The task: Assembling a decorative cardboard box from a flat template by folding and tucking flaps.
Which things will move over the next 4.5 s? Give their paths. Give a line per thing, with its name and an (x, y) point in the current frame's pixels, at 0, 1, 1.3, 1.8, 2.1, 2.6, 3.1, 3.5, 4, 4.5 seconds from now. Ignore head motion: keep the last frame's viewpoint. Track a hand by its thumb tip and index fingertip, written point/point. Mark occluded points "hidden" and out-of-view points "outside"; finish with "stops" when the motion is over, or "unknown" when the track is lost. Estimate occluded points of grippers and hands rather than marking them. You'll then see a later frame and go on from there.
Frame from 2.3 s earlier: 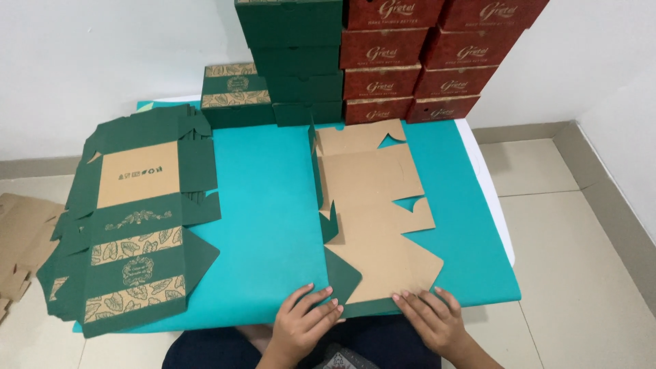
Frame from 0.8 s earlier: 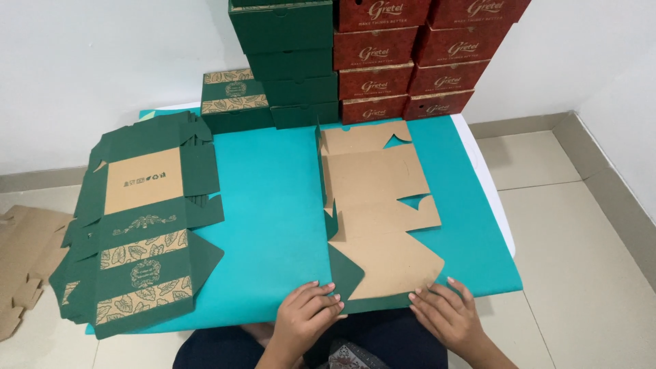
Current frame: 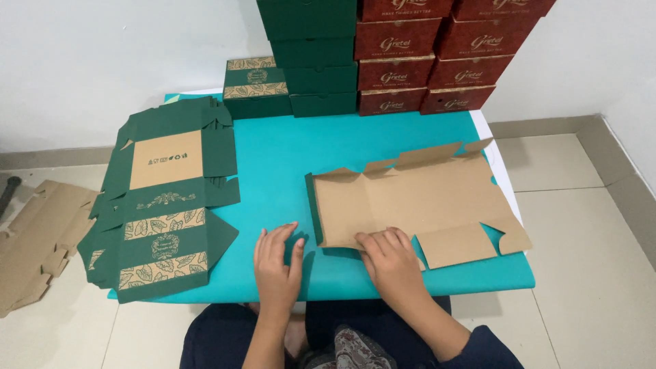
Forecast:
left hand: (299, 243)/(298, 227) (339, 271)/(321, 244) (342, 271)/(320, 243) (338, 273)/(319, 245) (349, 282)/(321, 241) (391, 284)/(373, 240) (392, 273)/(377, 236) (392, 275)/(377, 238) (396, 282)/(376, 241) (402, 298)/(378, 238)
right hand: (362, 250)/(357, 237) (356, 258)/(349, 242) (363, 257)/(357, 244) (363, 261)/(355, 244) (377, 267)/(367, 245) (409, 244)/(410, 222) (387, 248)/(385, 236) (388, 253)/(384, 241) (403, 259)/(393, 242) (397, 264)/(391, 237)

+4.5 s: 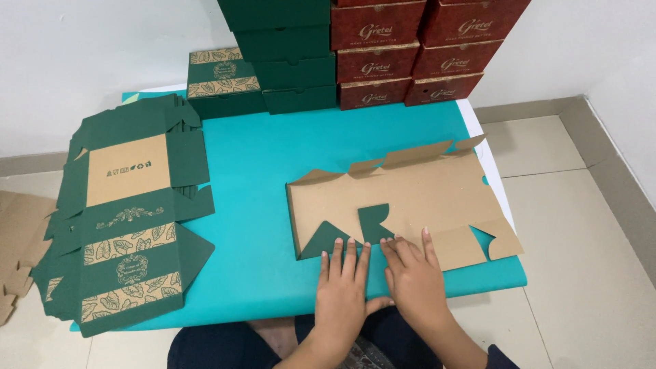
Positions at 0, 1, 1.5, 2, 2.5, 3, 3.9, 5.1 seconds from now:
green and brown cardboard box template: (392, 204) (348, 211) (347, 212) (346, 212) (345, 214) (344, 212) stops
left hand: (394, 303)/(367, 243) (360, 308)/(345, 287) (369, 299)/(349, 252) (375, 296)/(348, 251) (380, 311)/(346, 251) (419, 307)/(405, 252) (437, 302)/(417, 247) (412, 298)/(410, 274)
right hand: (388, 269)/(381, 242) (406, 245)/(392, 238) (355, 262)/(349, 244) (403, 273)/(399, 252) (396, 276)/(388, 253) (408, 276)/(399, 259) (438, 248)/(455, 223) (421, 205)/(426, 173)

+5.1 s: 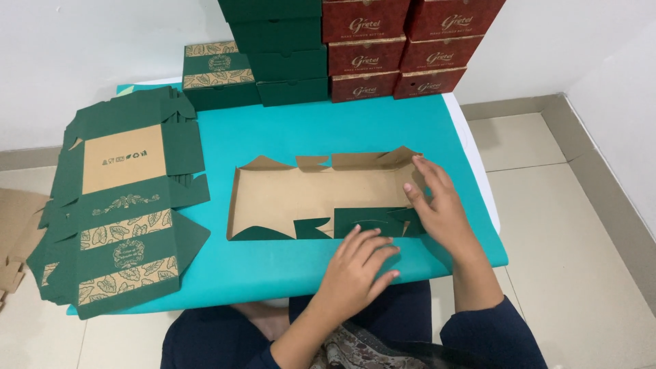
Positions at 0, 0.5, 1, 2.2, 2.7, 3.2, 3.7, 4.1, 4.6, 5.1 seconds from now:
green and brown cardboard box template: (330, 197) (333, 196) (333, 196) (324, 201) (321, 200) (320, 200) (318, 201) (317, 200) (333, 189) (340, 186)
left hand: (399, 273)/(397, 251) (380, 236)/(374, 199) (379, 240)/(378, 205) (363, 225)/(367, 210) (366, 227)/(364, 221) (371, 230)/(362, 226) (299, 243)/(285, 221) (304, 247)/(304, 245) (342, 230)/(343, 227) (347, 228)/(349, 226)
right hand: (408, 187)/(413, 158) (424, 181)/(422, 173) (414, 173)/(417, 160) (398, 224)/(390, 205) (380, 226)/(373, 209) (378, 234)/(367, 215) (389, 231)/(379, 221) (387, 227)/(377, 217) (385, 228)/(376, 218) (386, 230)/(376, 223)

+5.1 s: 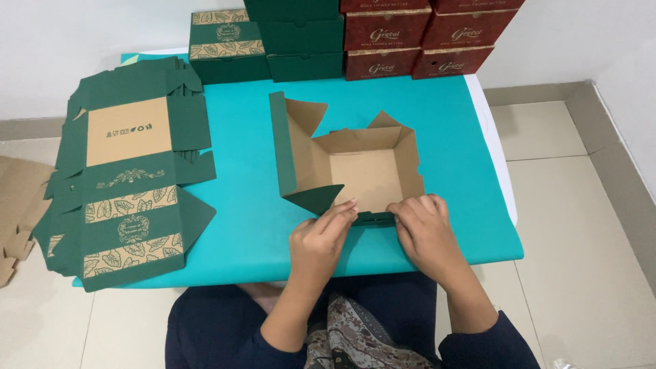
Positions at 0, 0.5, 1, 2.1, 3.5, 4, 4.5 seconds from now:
green and brown cardboard box template: (351, 170) (363, 168) (379, 175) (347, 171) (354, 159) stops
left hand: (357, 215)/(358, 212) (369, 218)/(373, 212) (364, 228)/(374, 222) (369, 228)/(369, 184) (353, 209)/(344, 208) (356, 212)/(346, 211) (358, 213)/(348, 210)
right hand: (396, 218)/(386, 210) (392, 218)/(383, 210) (407, 218)/(405, 200) (397, 199)/(377, 175) (377, 196)/(367, 186) (377, 199)/(364, 192) (371, 206)/(358, 199)

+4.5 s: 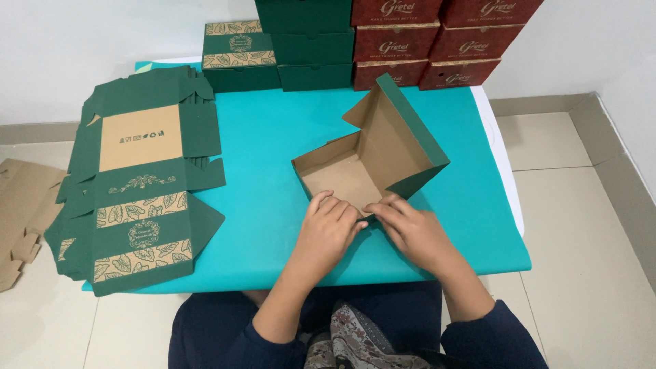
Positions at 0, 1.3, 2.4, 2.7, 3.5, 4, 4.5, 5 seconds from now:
green and brown cardboard box template: (362, 167) (354, 173) (362, 193) (371, 198) (389, 183) stops
left hand: (366, 222)/(356, 220) (346, 222)/(346, 219) (316, 217)/(310, 203) (320, 181)/(313, 143) (348, 190)/(346, 148) (351, 191)/(348, 150) (350, 193)/(350, 152) (351, 196)/(352, 154)
right hand: (380, 216)/(367, 209) (372, 218)/(362, 210) (405, 211)/(398, 210) (422, 200)/(419, 209) (437, 176)/(438, 145) (434, 179)/(436, 156) (438, 179)/(439, 153) (442, 172)/(446, 149)

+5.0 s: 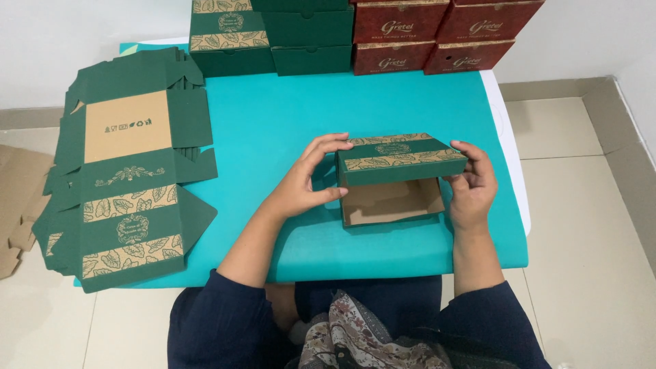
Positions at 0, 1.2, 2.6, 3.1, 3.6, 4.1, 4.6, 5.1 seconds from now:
left hand: (351, 193)/(352, 149) (349, 197)/(350, 153) (352, 207)/(350, 153) (343, 196)/(349, 145) (350, 187)/(349, 144) (352, 192)/(351, 142) (347, 206)/(345, 138) (343, 204)/(343, 136)
right hand: (449, 168)/(455, 142) (449, 185)/(442, 154) (445, 197)/(436, 169) (444, 198)/(437, 171) (437, 192)/(437, 169) (440, 179)/(435, 163) (449, 175)/(437, 160) (444, 170)/(437, 159)

